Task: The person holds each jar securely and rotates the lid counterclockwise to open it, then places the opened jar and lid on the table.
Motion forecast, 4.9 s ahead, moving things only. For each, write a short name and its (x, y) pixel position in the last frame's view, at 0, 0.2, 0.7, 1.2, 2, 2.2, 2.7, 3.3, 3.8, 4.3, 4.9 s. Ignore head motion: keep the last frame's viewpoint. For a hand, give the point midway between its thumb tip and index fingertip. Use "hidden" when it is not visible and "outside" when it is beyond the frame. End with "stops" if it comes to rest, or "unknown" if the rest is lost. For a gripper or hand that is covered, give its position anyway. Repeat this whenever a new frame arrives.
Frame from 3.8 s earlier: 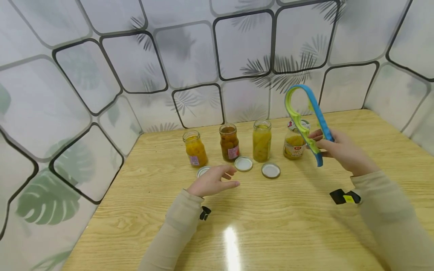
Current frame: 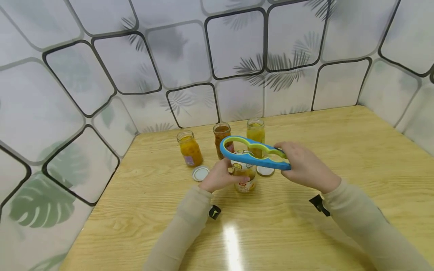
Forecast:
blue and green jar opener: (258, 154) (259, 157) (260, 161) (260, 161) (257, 161) (257, 161) (256, 162) (255, 163) (255, 158) (255, 161) (254, 161)
wide glass jar of fruit with red and white label: (244, 177) (244, 178) (243, 179) (242, 180) (240, 180) (240, 180) (238, 182) (237, 182) (236, 179) (234, 181) (234, 182)
large white lid with fruit print: (242, 157) (241, 158) (239, 158) (239, 159) (237, 159) (237, 159) (235, 161) (234, 162) (233, 156) (231, 158) (231, 158)
left hand: (246, 169) (247, 170) (245, 169) (244, 168) (245, 170) (245, 169) (243, 171) (242, 170) (245, 162) (242, 161) (241, 162)

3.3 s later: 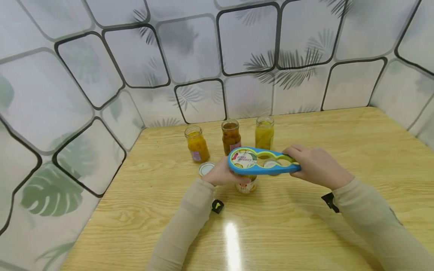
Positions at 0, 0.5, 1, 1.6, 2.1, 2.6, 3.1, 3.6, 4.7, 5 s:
blue and green jar opener: (264, 162) (265, 157) (265, 160) (264, 160) (267, 156) (270, 150) (265, 154) (260, 155) stops
wide glass jar of fruit with red and white label: (245, 181) (245, 177) (243, 179) (242, 180) (252, 183) (243, 172) (243, 173) (238, 168) (241, 172) (241, 173)
large white lid with fruit print: (243, 160) (243, 154) (241, 156) (241, 156) (245, 155) (241, 149) (242, 150) (237, 148) stops
left hand: (250, 169) (254, 160) (251, 159) (250, 161) (258, 163) (253, 155) (251, 150) (245, 147) (246, 151) (246, 152)
right hand: (285, 164) (288, 162) (289, 163) (289, 165) (288, 159) (290, 156) (287, 158) (277, 162) (283, 158) (281, 159)

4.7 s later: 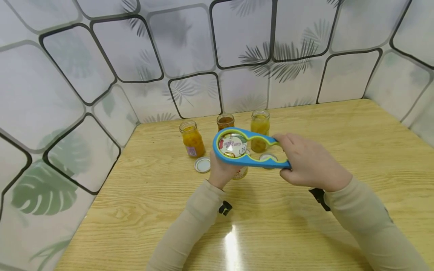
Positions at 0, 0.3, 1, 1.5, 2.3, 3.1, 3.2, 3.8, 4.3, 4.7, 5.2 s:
blue and green jar opener: (256, 149) (256, 150) (255, 153) (256, 156) (258, 158) (261, 149) (261, 149) (280, 133) (317, 129) (327, 124) (330, 123)
wide glass jar of fruit with red and white label: (237, 168) (237, 168) (237, 171) (240, 178) (240, 181) (237, 169) (237, 169) (248, 166) (269, 168) (285, 166) (293, 161)
large white lid with fruit print: (233, 145) (233, 146) (235, 148) (237, 154) (240, 157) (245, 141) (244, 141) (278, 123) (301, 110) (317, 100) (321, 98)
left hand: (242, 146) (242, 147) (245, 149) (247, 157) (249, 161) (247, 158) (247, 157) (256, 158) (277, 160) (293, 159) (300, 153)
right hand: (278, 153) (276, 154) (278, 159) (281, 159) (283, 157) (279, 155) (279, 155) (297, 149) (317, 145) (322, 139) (326, 138)

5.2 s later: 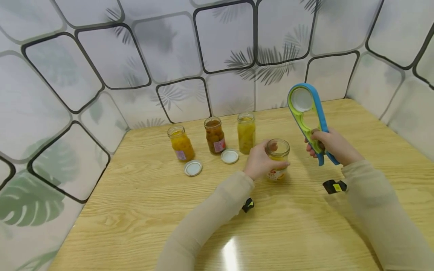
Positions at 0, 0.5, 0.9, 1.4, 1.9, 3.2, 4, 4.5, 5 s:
blue and green jar opener: (310, 123) (315, 120) (316, 120) (310, 126) (294, 165) (290, 173) (295, 162) (313, 143) hidden
wide glass jar of fruit with red and white label: (277, 160) (280, 140) (280, 132) stops
large white lid with fruit print: (301, 99) (307, 96) (308, 96) (302, 102) (286, 142) (283, 159) (278, 170) stops
left hand: (284, 153) (282, 134) (280, 126) (269, 137) (233, 167) (225, 170) stops
right hand: (307, 137) (310, 135) (310, 135) (302, 143) (288, 175) (287, 177) (285, 172) (302, 153) unknown

